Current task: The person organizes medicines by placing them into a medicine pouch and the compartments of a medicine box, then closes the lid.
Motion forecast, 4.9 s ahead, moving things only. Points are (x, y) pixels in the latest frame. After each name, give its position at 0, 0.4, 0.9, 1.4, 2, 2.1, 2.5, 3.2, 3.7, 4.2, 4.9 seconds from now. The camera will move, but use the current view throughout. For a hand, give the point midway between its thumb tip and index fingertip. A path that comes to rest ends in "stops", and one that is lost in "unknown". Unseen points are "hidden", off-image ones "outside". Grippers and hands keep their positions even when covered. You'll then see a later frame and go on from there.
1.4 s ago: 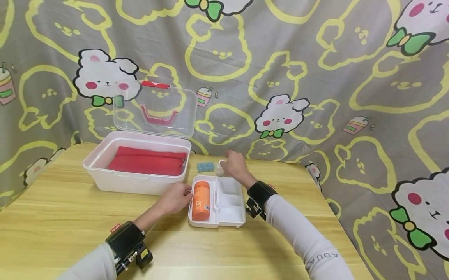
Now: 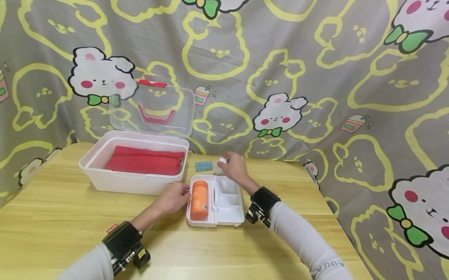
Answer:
small white medicine bottle: (220, 166) (225, 174) (227, 194) (227, 197) stops
right hand: (220, 161) (226, 170) (232, 189) (235, 197) (234, 200) (234, 200) (234, 200) (236, 193) (252, 166) (251, 163) (247, 165)

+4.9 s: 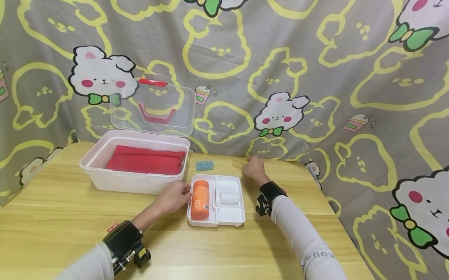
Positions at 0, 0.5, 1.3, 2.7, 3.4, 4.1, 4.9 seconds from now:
yellow pill case: (239, 165) (239, 165) (241, 169) (230, 183) (227, 184) stops
right hand: (248, 165) (250, 169) (253, 172) (236, 180) (232, 184) (232, 184) (231, 172)

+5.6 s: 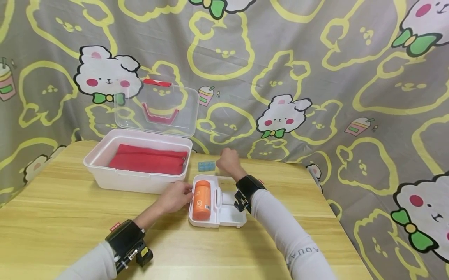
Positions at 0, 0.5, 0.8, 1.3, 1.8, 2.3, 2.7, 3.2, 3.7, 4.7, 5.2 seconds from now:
blue pill case: (207, 166) (207, 166) (203, 166) (203, 167) (203, 167) (206, 167) (213, 168) (220, 177) (227, 198) (230, 214) (230, 214)
right hand: (224, 163) (212, 163) (207, 165) (208, 168) (209, 169) (214, 169) (223, 171) (226, 179) (233, 201) (240, 215) (238, 216)

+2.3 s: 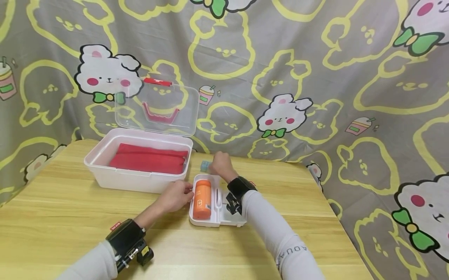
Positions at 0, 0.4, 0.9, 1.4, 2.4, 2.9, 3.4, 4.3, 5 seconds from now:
blue pill case: (206, 166) (213, 167) (220, 176) (228, 197) (230, 213) stops
left hand: (194, 194) (194, 193) (194, 194) (194, 193) (194, 194) (194, 194) (194, 189) (201, 184) (221, 192)
right hand: (215, 168) (223, 170) (227, 179) (233, 200) (240, 214) (239, 216) (236, 217) (239, 202) (244, 194)

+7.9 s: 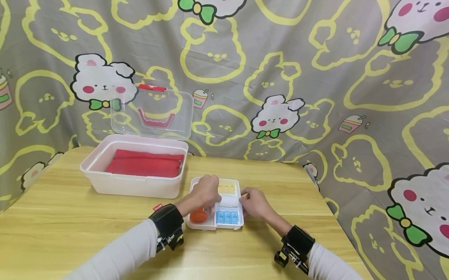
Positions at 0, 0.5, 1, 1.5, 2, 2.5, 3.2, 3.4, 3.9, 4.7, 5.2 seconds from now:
small white medicine bottle: (229, 201) (231, 192) (229, 168) (210, 149) (178, 138) (150, 144) (143, 150) (143, 150) (141, 150) (140, 154) (139, 155)
yellow pill case: (227, 188) (229, 179) (229, 155) (213, 137) (183, 127) (154, 134) (148, 139) (148, 139) (146, 139) (145, 142) (144, 144)
blue pill case: (227, 218) (229, 208) (225, 182) (204, 161) (171, 148) (145, 155) (135, 162) (134, 163) (134, 161) (133, 165) (131, 166)
white compartment tray: (215, 205) (217, 194) (214, 168) (196, 149) (164, 139) (137, 146) (130, 152) (130, 152) (128, 151) (127, 155) (126, 156)
orange medicine bottle: (199, 214) (200, 204) (197, 175) (177, 155) (147, 144) (124, 148) (115, 153) (114, 154) stops
left hand: (218, 199) (217, 188) (214, 160) (197, 140) (165, 127) (137, 135) (128, 139) (126, 141) (125, 140) (123, 146) (121, 148)
right hand: (240, 199) (243, 189) (241, 166) (228, 155) (210, 164) (195, 165) (184, 162) stops

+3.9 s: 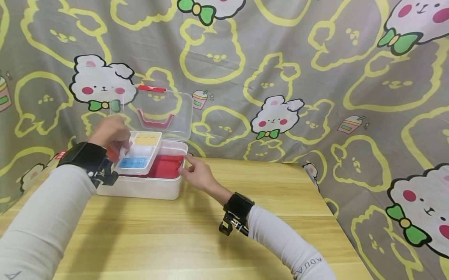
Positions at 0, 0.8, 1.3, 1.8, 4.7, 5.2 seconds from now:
small white medicine bottle: (141, 151) (140, 155) (139, 156) (138, 156) (157, 159) (193, 164)
yellow pill case: (146, 140) (144, 144) (143, 145) (143, 145) (161, 148) (194, 153)
blue pill case: (133, 163) (133, 167) (130, 167) (131, 167) (152, 170) (191, 175)
white compartment tray: (128, 152) (127, 157) (125, 157) (125, 157) (142, 159) (179, 164)
white medicine box with clear lid: (135, 170) (135, 170) (135, 170) (135, 170) (156, 170) (193, 174)
orange medicine bottle: (112, 155) (113, 157) (110, 158) (111, 159) (124, 157) (164, 162)
right hand: (181, 162) (180, 163) (181, 163) (181, 163) (202, 164) (237, 168)

